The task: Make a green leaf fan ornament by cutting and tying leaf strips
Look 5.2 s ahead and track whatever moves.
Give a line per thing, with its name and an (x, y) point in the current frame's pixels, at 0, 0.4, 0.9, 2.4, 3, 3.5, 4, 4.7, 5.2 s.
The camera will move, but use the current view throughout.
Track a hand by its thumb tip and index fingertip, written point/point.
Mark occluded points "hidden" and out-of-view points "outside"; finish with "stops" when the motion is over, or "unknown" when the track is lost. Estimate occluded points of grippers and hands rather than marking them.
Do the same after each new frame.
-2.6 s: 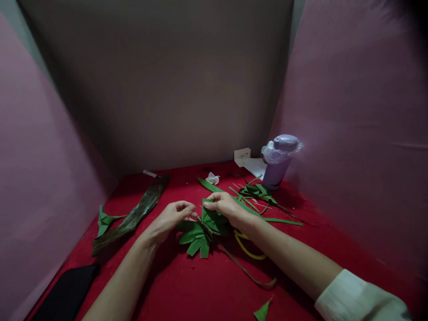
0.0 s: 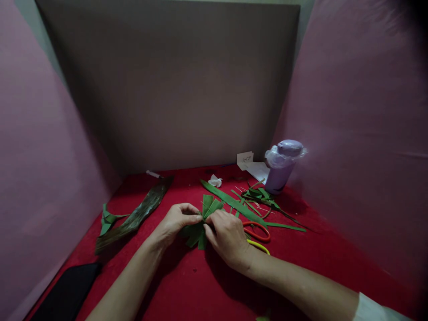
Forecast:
green leaf fan ornament: (203, 223) (203, 222) (203, 221) (202, 221) (199, 229) (198, 231) (198, 232) (198, 232) (203, 223)
right hand: (208, 225)/(210, 227) (208, 225)/(208, 227) (207, 223)/(208, 226) (207, 224)/(207, 224) (205, 208)/(201, 208) (204, 208)/(203, 209) (204, 211)/(205, 213) (200, 209)/(200, 209) (212, 202)/(207, 198)

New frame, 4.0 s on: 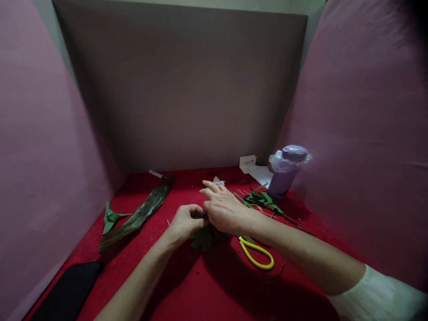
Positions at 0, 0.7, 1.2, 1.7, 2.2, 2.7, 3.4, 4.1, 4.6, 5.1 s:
green leaf fan ornament: (203, 234) (203, 233) (208, 225) (209, 221) (207, 222) stops
left hand: (210, 222)/(207, 219) (211, 220)/(205, 219) (210, 219)/(205, 217) (206, 216)/(203, 215) (204, 216)/(199, 214) (201, 218)/(199, 212) (193, 222)/(194, 221) (198, 218)/(197, 213) (197, 211)/(194, 213) unknown
right hand: (209, 213)/(210, 215) (205, 210)/(205, 210) (217, 203)/(213, 200) (229, 226)/(227, 231) (225, 234)/(225, 238) (225, 234)/(228, 239) (219, 238)/(214, 230) (219, 240)/(212, 228) (227, 231)/(232, 236) (229, 238)/(228, 241)

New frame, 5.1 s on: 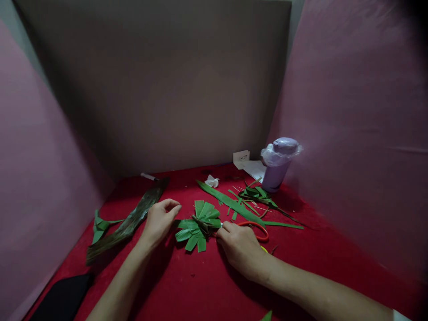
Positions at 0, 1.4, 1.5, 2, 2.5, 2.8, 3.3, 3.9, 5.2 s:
green leaf fan ornament: (199, 225) (206, 219) (207, 220) (207, 219) (204, 228) (205, 230) (205, 232) (204, 232) (200, 234)
right hand: (224, 237)/(223, 241) (224, 243)/(220, 243) (226, 242)/(220, 240) (228, 249)/(223, 249) (237, 260)/(229, 263) (238, 263)/(229, 268) (237, 265)/(228, 267) (220, 234)/(218, 236) (212, 235)/(212, 234)

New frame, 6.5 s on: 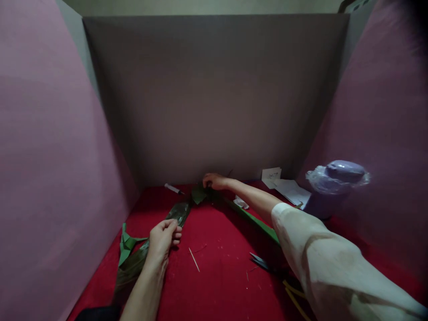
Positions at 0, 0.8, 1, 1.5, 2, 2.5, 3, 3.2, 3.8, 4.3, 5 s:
long dark bamboo leaf: (144, 251) (143, 247) (132, 255) (132, 258) (130, 262) (130, 261) (130, 258) stops
left hand: (178, 221)/(176, 222) (173, 228)/(172, 225) (159, 230)/(162, 233) (158, 231)/(159, 233) (164, 228)/(162, 231) stops
right hand: (203, 186)/(200, 182) (205, 190)/(203, 186) (203, 191)/(201, 187) (210, 194)/(211, 188) (215, 195)/(215, 191) unknown

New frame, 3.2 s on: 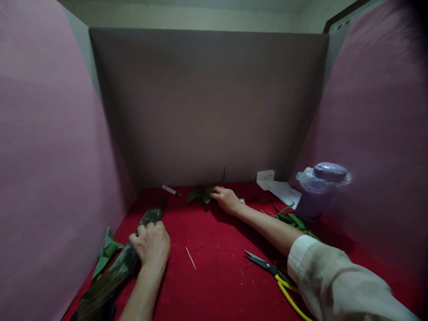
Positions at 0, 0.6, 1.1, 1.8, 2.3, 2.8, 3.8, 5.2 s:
green leaf fan ornament: (202, 194) (201, 196) (202, 191) (203, 194) (198, 189) (207, 213) (239, 231) (239, 244)
left hand: (162, 227)/(160, 231) (162, 227)/(160, 230) (162, 227)/(160, 231) (162, 227)/(160, 231) (163, 224)/(164, 224) (180, 208)/(174, 198) (223, 226)/(210, 207) (241, 249)/(233, 239)
right hand: (216, 198)/(211, 197) (216, 202)/(211, 202) (210, 192)/(210, 187) (211, 191)/(209, 187) (204, 190)/(202, 188) (225, 211)/(223, 212) (256, 233)/(257, 235) (251, 252)/(251, 252)

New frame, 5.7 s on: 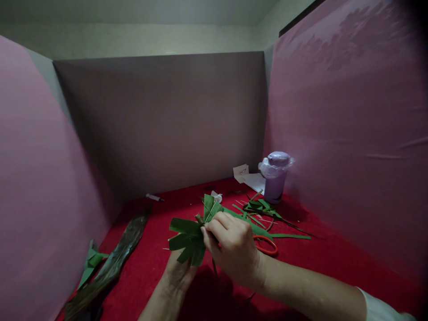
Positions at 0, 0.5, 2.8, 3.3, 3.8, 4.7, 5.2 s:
green leaf fan ornament: (199, 228) (198, 229) (200, 228) (201, 225) (202, 224) (204, 215) (196, 217)
right hand: (207, 227)/(210, 238) (207, 228)/(211, 240) (208, 227)/(213, 238) (209, 222)/(213, 233) (210, 222)/(213, 231) (210, 222)/(211, 227) unknown

